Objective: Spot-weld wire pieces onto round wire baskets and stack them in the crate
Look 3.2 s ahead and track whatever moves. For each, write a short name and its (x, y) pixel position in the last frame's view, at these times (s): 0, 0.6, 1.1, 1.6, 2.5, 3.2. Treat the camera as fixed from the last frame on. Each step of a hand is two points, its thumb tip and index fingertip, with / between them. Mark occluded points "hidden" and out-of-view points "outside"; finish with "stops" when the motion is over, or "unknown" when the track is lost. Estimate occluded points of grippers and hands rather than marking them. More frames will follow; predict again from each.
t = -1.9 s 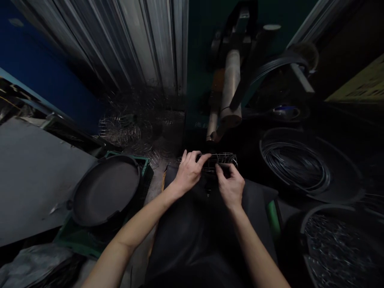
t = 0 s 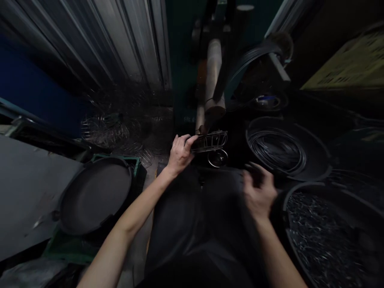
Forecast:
round wire basket: (206, 142) (205, 174) (207, 170) (207, 160) (200, 149) (200, 144)
small bent wire piece: hidden hidden hidden (217, 162) (203, 150) (204, 146)
left hand: (189, 153)/(195, 139) (198, 189)/(192, 161) (189, 175)/(191, 153) (192, 166)/(201, 151) (187, 156)/(197, 143) (188, 152)/(197, 139)

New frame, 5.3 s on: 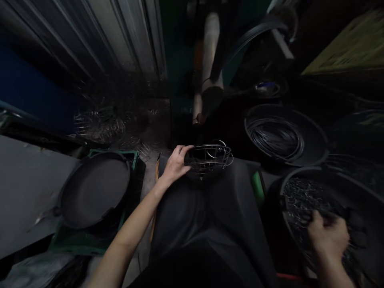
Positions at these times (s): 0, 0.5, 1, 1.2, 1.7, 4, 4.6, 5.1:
round wire basket: (206, 158) (209, 147) (206, 145) (202, 143) (198, 134) (205, 161) (209, 159) (203, 157)
small bent wire piece: hidden (243, 180) (210, 144) (206, 143) (202, 135) hidden hidden hidden
small bent wire piece: hidden hidden hidden hidden hidden hidden (216, 163) (206, 157)
left hand: (187, 163)/(193, 146) (190, 155)/(196, 137) (195, 150)/(204, 138) (192, 148)/(199, 136) (190, 140)/(196, 129) (192, 168)/(194, 153) (197, 168)/(201, 150) (195, 168)/(201, 149)
right hand: (313, 207)/(312, 205) (246, 186)/(244, 185) (211, 146)/(210, 148) (207, 146)/(206, 146) (203, 139)/(203, 139) (315, 212)/(325, 218) (216, 169)/(217, 170) (206, 161)/(206, 161)

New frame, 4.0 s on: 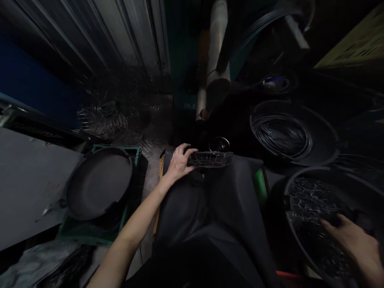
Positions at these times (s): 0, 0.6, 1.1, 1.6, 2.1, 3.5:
round wire basket: (208, 159) (211, 158) (206, 155) (206, 144) (202, 130) (201, 126)
small bent wire piece: hidden (219, 162) (208, 155) (208, 146) (204, 133) (202, 130)
left hand: (193, 166)/(196, 150) (199, 166)/(204, 148) (197, 166)/(203, 147) (197, 155)/(203, 144) (194, 141)/(198, 135) (195, 134)/(199, 128)
right hand: (320, 214)/(330, 220) (218, 167)/(220, 168) (208, 159)/(209, 159) (208, 149)/(208, 149) (204, 138)/(205, 137) (204, 135)/(204, 132)

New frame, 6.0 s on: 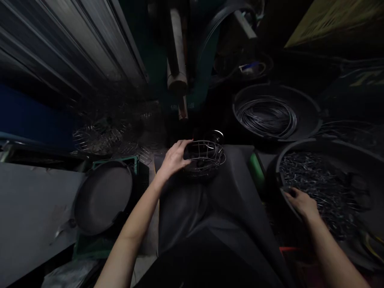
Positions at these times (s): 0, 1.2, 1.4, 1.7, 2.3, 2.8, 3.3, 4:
round wire basket: (203, 157) (196, 148) (194, 145) (193, 142) (185, 132) (184, 127) (183, 126) (181, 125)
small bent wire piece: hidden (206, 149) (198, 146) (195, 144) (188, 135) (186, 130) stops
left hand: (190, 158)/(193, 141) (184, 158)/(191, 138) (183, 156)/(191, 137) (181, 154)/(188, 134) (175, 144)/(180, 126) (174, 138)/(178, 121) (174, 137)/(178, 119) (174, 132)/(180, 119)

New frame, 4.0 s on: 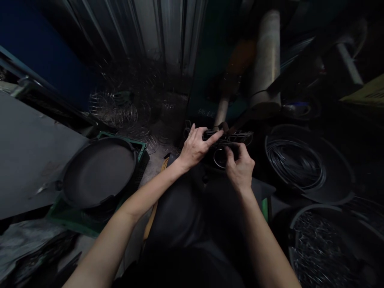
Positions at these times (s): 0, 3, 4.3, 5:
round wire basket: (220, 138) (221, 160) (222, 146) (223, 142)
left hand: (207, 141)/(221, 131) (208, 167)/(212, 148) (214, 154)/(220, 141) (216, 149)/(222, 137)
right hand: (227, 147)/(227, 146) (318, 239)/(320, 244) (226, 153)/(225, 152) (228, 148)/(228, 147)

